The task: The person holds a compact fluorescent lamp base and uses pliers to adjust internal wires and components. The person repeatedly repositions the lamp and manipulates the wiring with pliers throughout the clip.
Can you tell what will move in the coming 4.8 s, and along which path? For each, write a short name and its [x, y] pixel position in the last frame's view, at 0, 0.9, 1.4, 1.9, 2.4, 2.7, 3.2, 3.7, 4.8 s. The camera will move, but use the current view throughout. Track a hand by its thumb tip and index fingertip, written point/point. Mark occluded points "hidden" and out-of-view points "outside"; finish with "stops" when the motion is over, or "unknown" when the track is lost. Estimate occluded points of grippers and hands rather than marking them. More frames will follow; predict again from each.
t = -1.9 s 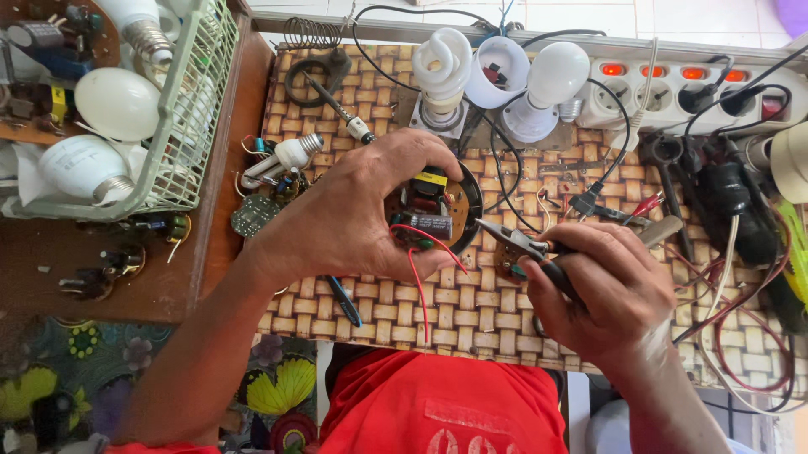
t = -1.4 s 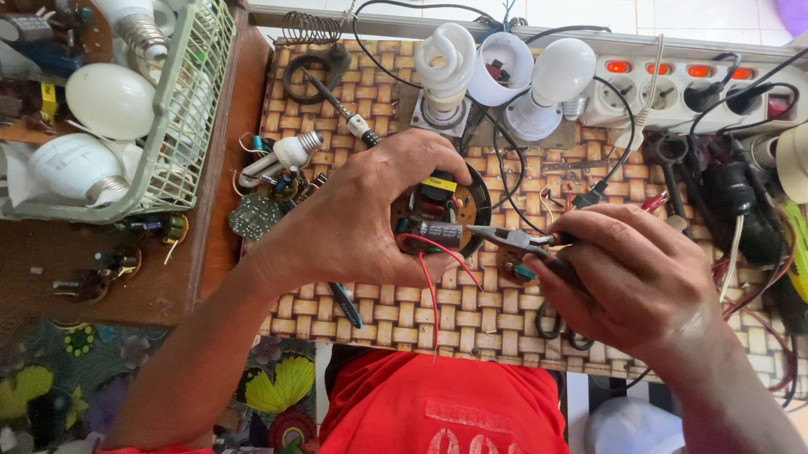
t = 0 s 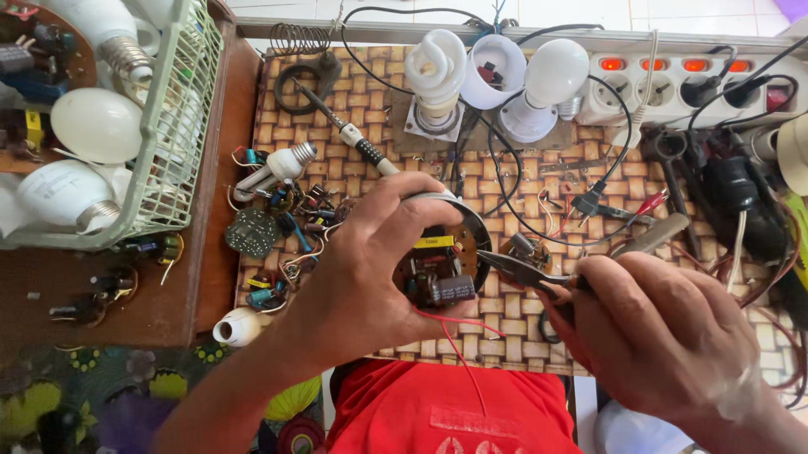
large spiral fluorescent lamp with exposed circuit board: [438, 246] [399, 229] [397, 222] [399, 222] [401, 223] [404, 222] [403, 224] [404, 224] [411, 231]
needle-nose pliers with black handles: [540, 280] [529, 311] [535, 304] [537, 298] [537, 297] [538, 298] [540, 296] [542, 300] [542, 314]
left hand: [476, 312]/[456, 223] [476, 299]/[442, 244] [475, 297]/[449, 248] [476, 292]/[457, 245] [482, 291]/[459, 241] [481, 294]/[459, 242] [480, 293]/[459, 242] [486, 291]/[464, 244] [489, 292]/[471, 248]
right hand: [547, 303]/[581, 296] [528, 323]/[559, 328] [527, 314]/[561, 321] [537, 315]/[562, 324] [535, 309]/[559, 321] [535, 311]/[558, 318] [537, 311]/[558, 313] [539, 316]/[569, 326] [534, 324]/[572, 348]

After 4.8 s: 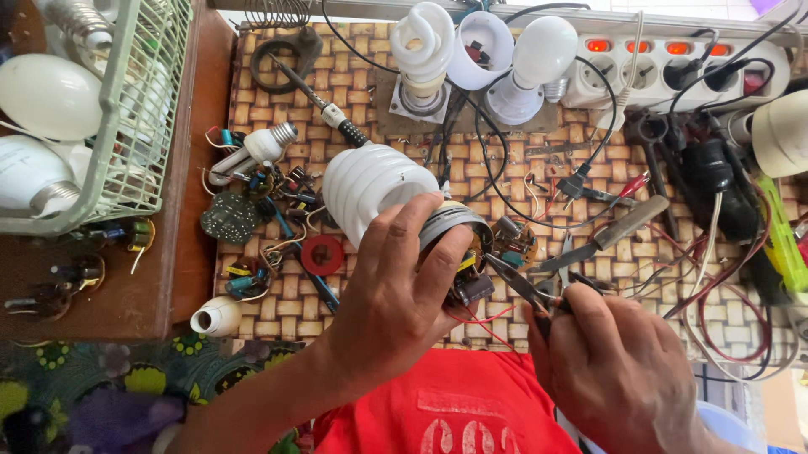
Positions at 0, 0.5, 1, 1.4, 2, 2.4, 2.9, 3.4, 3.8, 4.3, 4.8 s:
needle-nose pliers with black handles: [533, 295] [535, 296] [539, 275] [533, 274] [532, 277] [525, 279] [523, 283] [527, 273] [525, 267] [528, 272] [530, 272]
left hand: [481, 273]/[464, 229] [485, 274]/[468, 233] [479, 279]/[452, 229] [478, 283]/[447, 228] [474, 283]/[447, 228] [474, 284]/[449, 229] [479, 280]/[452, 228] [473, 285]/[448, 228] [469, 293]/[446, 229] [468, 292]/[450, 233] [467, 290]/[452, 235]
right hand: [525, 305]/[562, 328] [527, 313]/[561, 336] [539, 291]/[553, 301] [528, 287]/[544, 298] [530, 291]/[554, 310] [521, 295]/[549, 311] [512, 293]/[540, 296] [523, 282]/[551, 293] [520, 281]/[539, 287] [523, 285]/[541, 291] [526, 289]/[552, 300]

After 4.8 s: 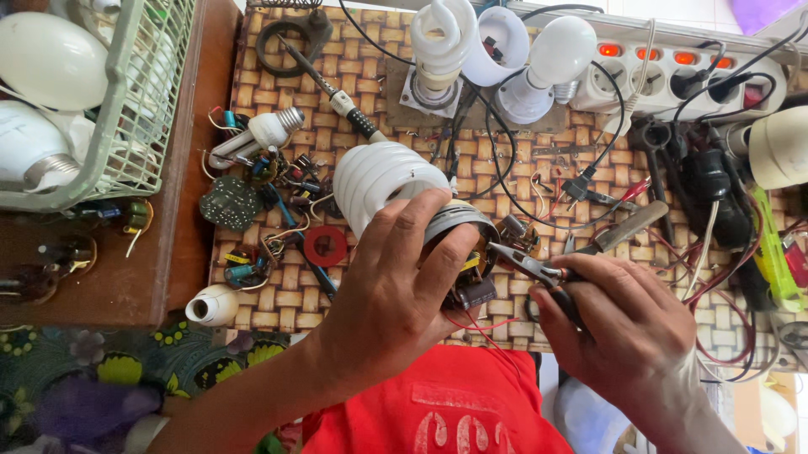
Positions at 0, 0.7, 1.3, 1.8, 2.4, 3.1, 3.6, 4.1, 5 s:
needle-nose pliers with black handles: [542, 272] [535, 283] [534, 279] [530, 280] [534, 285] [536, 283] [533, 276] [541, 261] [552, 227]
left hand: [477, 288]/[471, 232] [483, 288]/[474, 226] [490, 286]/[466, 227] [489, 287]/[464, 224] [483, 290]/[463, 228] [481, 286]/[461, 230] [481, 292]/[462, 235] [471, 278]/[458, 210] [459, 270]/[417, 147]
right hand: [538, 288]/[562, 301] [531, 297]/[564, 318] [529, 292]/[555, 308] [527, 295]/[541, 303] [529, 296]/[547, 307] [530, 297]/[556, 310] [527, 289]/[561, 303] [542, 280]/[555, 279] [535, 260]/[556, 245]

